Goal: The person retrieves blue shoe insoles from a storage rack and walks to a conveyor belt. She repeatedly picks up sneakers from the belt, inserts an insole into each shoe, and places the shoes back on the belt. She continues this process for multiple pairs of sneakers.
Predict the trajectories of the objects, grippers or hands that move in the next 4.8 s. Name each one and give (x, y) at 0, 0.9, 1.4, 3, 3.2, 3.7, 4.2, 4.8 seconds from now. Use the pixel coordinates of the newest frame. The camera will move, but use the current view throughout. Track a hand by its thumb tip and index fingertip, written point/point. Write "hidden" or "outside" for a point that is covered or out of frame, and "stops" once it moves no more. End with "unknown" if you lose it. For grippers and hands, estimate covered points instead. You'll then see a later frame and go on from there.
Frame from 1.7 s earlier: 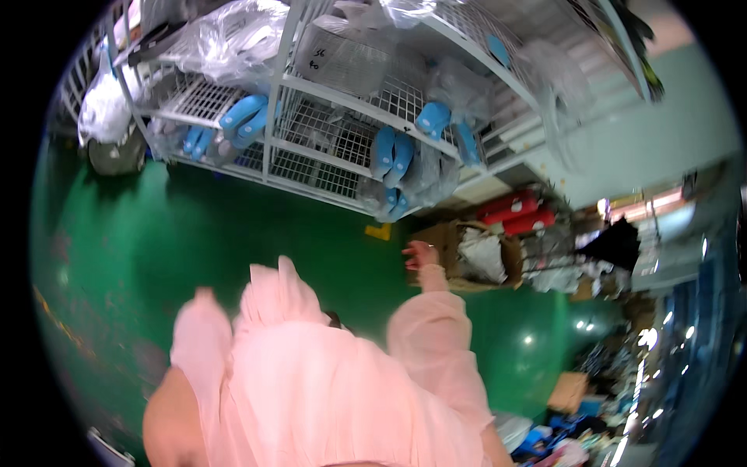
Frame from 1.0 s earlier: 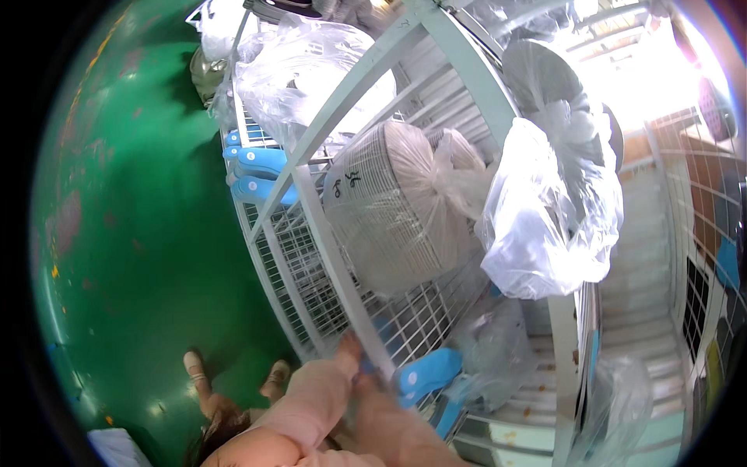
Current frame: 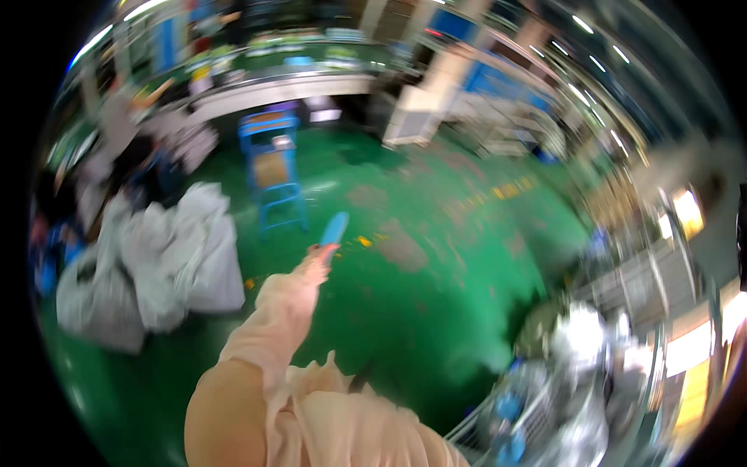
blue insole: (333, 232) (283, 227) (352, 34) (343, 32) (342, 31) (348, 33) (346, 35) hidden
blue insole: hidden (323, 114) (476, 121) (362, 60) stops
left hand: (335, 246)/(328, 248) (263, 222)/(260, 236) (345, 45)/(342, 46) (344, 51)/(343, 53) (340, 51)/(340, 53) (337, 60)/(333, 58) (338, 55)/(335, 58) (335, 64)/(334, 63)
right hand: (444, 371)/(441, 372) (335, 131)/(337, 129) (470, 121)/(472, 125) (344, 48)/(350, 46) (342, 50)/(350, 47) (352, 51)/(359, 49) (357, 51)/(357, 50) (336, 71)/(337, 72)

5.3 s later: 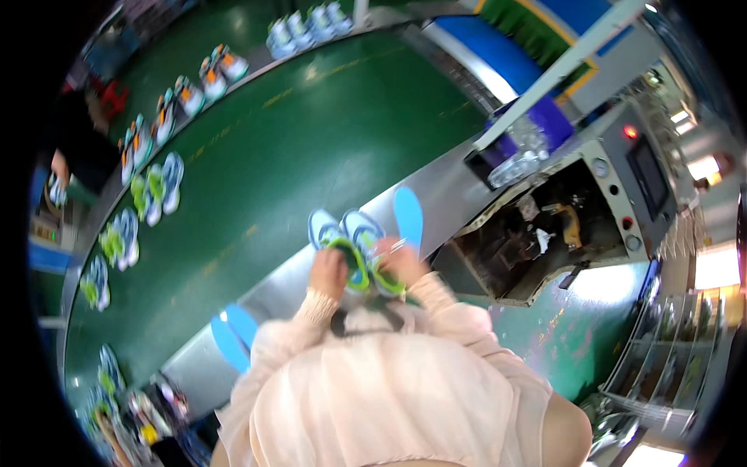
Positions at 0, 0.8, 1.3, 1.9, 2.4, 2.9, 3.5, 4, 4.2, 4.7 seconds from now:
blue insole: (409, 222) (410, 223) (416, 284) hidden hidden hidden hidden hidden hidden hidden
left hand: (341, 267)/(339, 257) (375, 273)/(369, 266) (380, 246)/(369, 233) (373, 265)/(374, 231) (368, 265)/(370, 234) (367, 266)/(372, 237) (371, 262)/(373, 236) (396, 271)/(392, 268) (395, 291)/(393, 287) (389, 278)/(383, 277)
right hand: (378, 257)/(375, 250) (405, 242)/(431, 221) (407, 280)/(412, 283) (394, 276)/(398, 273) (386, 276)/(387, 277) (385, 271)/(387, 274) (374, 259)/(378, 247) (403, 290)/(405, 277) (398, 291)/(402, 282) (383, 282)/(391, 274)

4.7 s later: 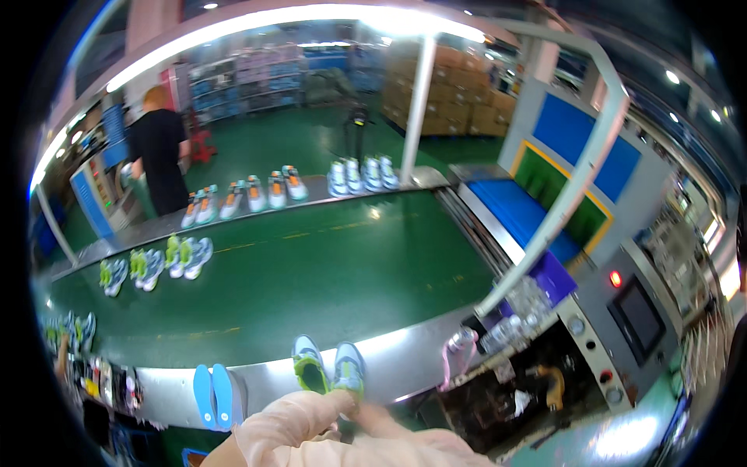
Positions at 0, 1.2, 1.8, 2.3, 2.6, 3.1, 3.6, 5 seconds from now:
blue and white sneaker with green lining: (309, 365) (309, 365) (315, 370) (313, 371) (309, 368) (280, 220) (258, 231) (258, 231)
blue and white sneaker with green lining: (348, 372) (347, 366) (346, 372) (346, 376) (346, 372) (301, 219) (279, 237) (279, 237)
left hand: (355, 412)/(351, 410) (346, 370)/(352, 372) (277, 437)/(274, 438) outside (191, 462)/(191, 464) (179, 457)/(181, 458) outside (190, 412)/(190, 401)
right hand: (346, 412)/(358, 409) (357, 407)/(366, 405) (328, 417)/(329, 393) (339, 404)/(348, 381) (327, 394)/(345, 390) (283, 221)/(295, 218) (269, 283)/(272, 275) outside

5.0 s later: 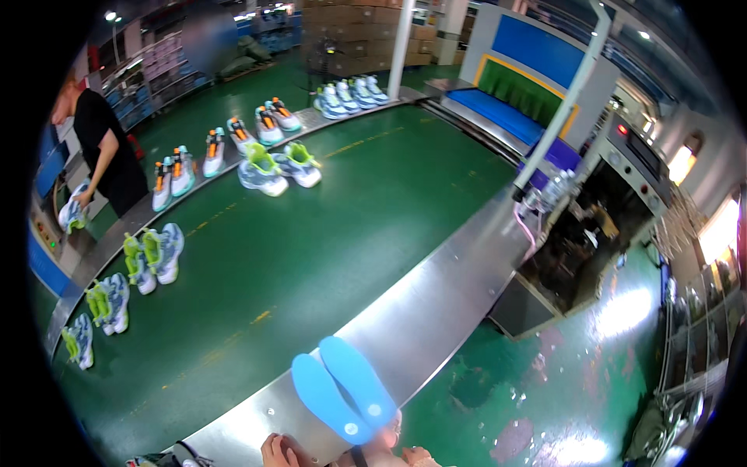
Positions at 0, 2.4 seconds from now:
right hand: (406, 452)/(407, 448) outside

